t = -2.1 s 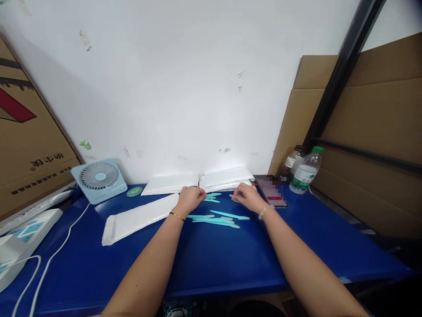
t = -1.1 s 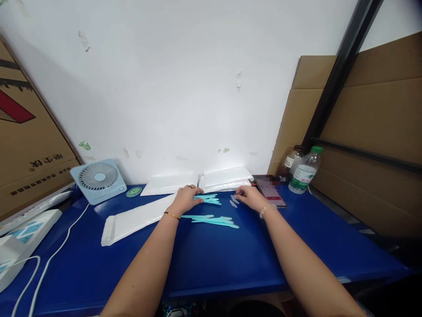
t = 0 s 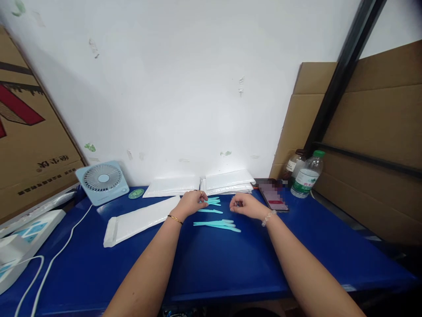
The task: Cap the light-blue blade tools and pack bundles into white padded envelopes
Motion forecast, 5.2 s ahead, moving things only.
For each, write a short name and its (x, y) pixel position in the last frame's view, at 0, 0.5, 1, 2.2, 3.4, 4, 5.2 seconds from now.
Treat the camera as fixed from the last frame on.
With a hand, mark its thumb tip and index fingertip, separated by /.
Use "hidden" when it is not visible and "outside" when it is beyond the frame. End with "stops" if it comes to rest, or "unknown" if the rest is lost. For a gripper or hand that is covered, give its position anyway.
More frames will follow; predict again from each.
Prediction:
left hand: (208, 205)/(207, 202) (212, 211)/(212, 213) (214, 219)/(208, 217) (218, 214)/(215, 215) (213, 198)/(210, 202) (215, 218)/(214, 218) (213, 207)/(211, 207)
right hand: (231, 209)/(232, 210) (229, 210)/(230, 211) (231, 205)/(230, 205) (230, 214)/(231, 214) (233, 190)/(233, 192) (230, 207)/(233, 209) (226, 197)/(229, 198)

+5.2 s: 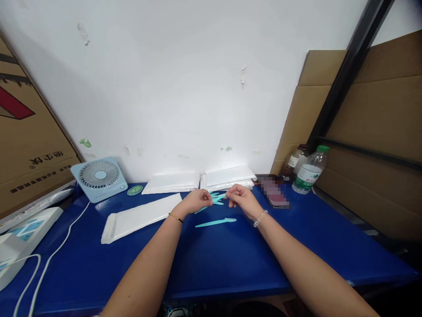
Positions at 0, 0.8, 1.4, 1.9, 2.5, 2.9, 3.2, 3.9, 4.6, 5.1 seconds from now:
left hand: (213, 204)/(211, 204) (207, 202)/(207, 204) (209, 201)/(210, 202) (205, 204)/(206, 201) (208, 201)/(208, 202) (214, 211)/(214, 212) (205, 201)/(206, 197) (205, 197)/(205, 198) (211, 197)/(209, 197) (210, 203)/(210, 203)
right hand: (227, 194)/(230, 194) (236, 199)/(236, 201) (230, 201)/(228, 203) (245, 195)/(244, 196) (231, 199)/(228, 200) (227, 207)/(224, 209) (246, 193)/(242, 194) (233, 197)/(232, 199) (229, 189)/(230, 191) (237, 193)/(237, 194)

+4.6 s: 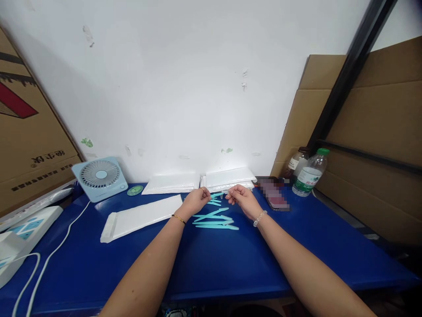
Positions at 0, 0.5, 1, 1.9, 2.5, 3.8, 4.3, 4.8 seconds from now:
right hand: (230, 190)/(230, 192) (237, 194)/(237, 196) (238, 196)/(239, 199) (232, 188)/(233, 189) (234, 188)/(234, 190) (235, 188)/(235, 189) (230, 191)/(233, 197) (236, 192)/(233, 194)

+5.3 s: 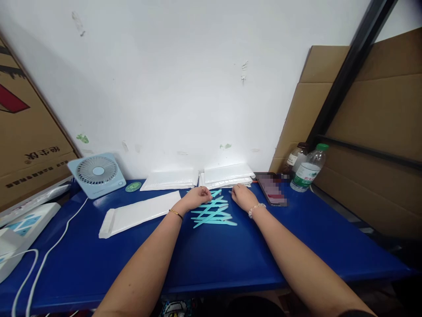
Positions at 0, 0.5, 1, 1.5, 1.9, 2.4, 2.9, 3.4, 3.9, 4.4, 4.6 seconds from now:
bundle of light-blue blade tools: (214, 213) (214, 213) (214, 213) (214, 213) (214, 213) (214, 213) (215, 212) (216, 211) (232, 200) (245, 188) (245, 183)
left hand: (214, 199)/(211, 199) (213, 197)/(210, 197) (213, 202)/(213, 201) (203, 195)/(204, 191) (203, 196)/(204, 200) (204, 195)/(205, 199) (212, 213)/(210, 195) (210, 215)/(211, 212) (228, 208)/(230, 207) (210, 206)/(209, 193) (167, 204)/(166, 192)
right hand: (233, 192)/(233, 194) (229, 186)/(229, 190) (221, 193)/(221, 198) (227, 195)/(219, 193) (232, 194)/(227, 193) (229, 194)/(225, 195) (221, 202)/(218, 195) (222, 215)/(219, 211) (236, 183)/(227, 174) (240, 180)/(237, 188) (234, 182)/(235, 183)

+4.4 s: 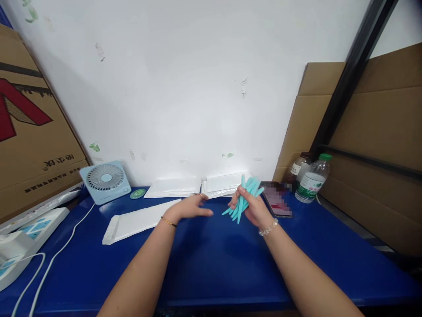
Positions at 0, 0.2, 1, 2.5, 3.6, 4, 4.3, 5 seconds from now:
white padded envelope: (142, 221) (144, 220) (203, 183) (187, 202) (174, 183) (181, 184) stops
white padded envelope: (224, 182) (224, 182) (224, 182) (224, 182) (224, 182) (217, 182) (205, 186) (179, 220)
left hand: (211, 215)/(211, 202) (170, 212)/(168, 200) (187, 179)/(183, 177) (206, 195)/(208, 177) (173, 192)/(166, 184) (181, 197)/(173, 184) (200, 190)/(182, 173) (169, 179)/(155, 171)
right hand: (240, 189)/(238, 198) (235, 191)/(236, 192) (232, 192)/(237, 195) (196, 164)/(196, 155) (201, 182)/(201, 176) (235, 187)/(231, 182) (227, 195)/(222, 186) (210, 226)/(209, 207)

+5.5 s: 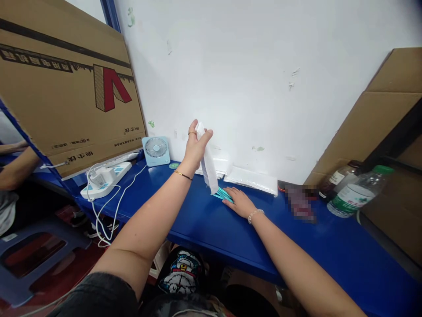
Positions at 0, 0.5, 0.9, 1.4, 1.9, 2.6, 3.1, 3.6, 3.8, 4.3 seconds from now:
white padded envelope: (207, 162) (180, 176) (165, 185) (168, 187) stops
bundle of light-blue blade tools: (222, 195) (213, 192) (216, 198) (231, 204) stops
right hand: (223, 201)/(223, 189) (224, 201)/(222, 191) (231, 206)/(224, 197) (244, 198)/(240, 197) (244, 194)/(244, 197) (257, 196)/(257, 197) (250, 204)/(251, 204) (252, 198)/(253, 198) (240, 203)/(240, 203) (246, 198)/(247, 199)

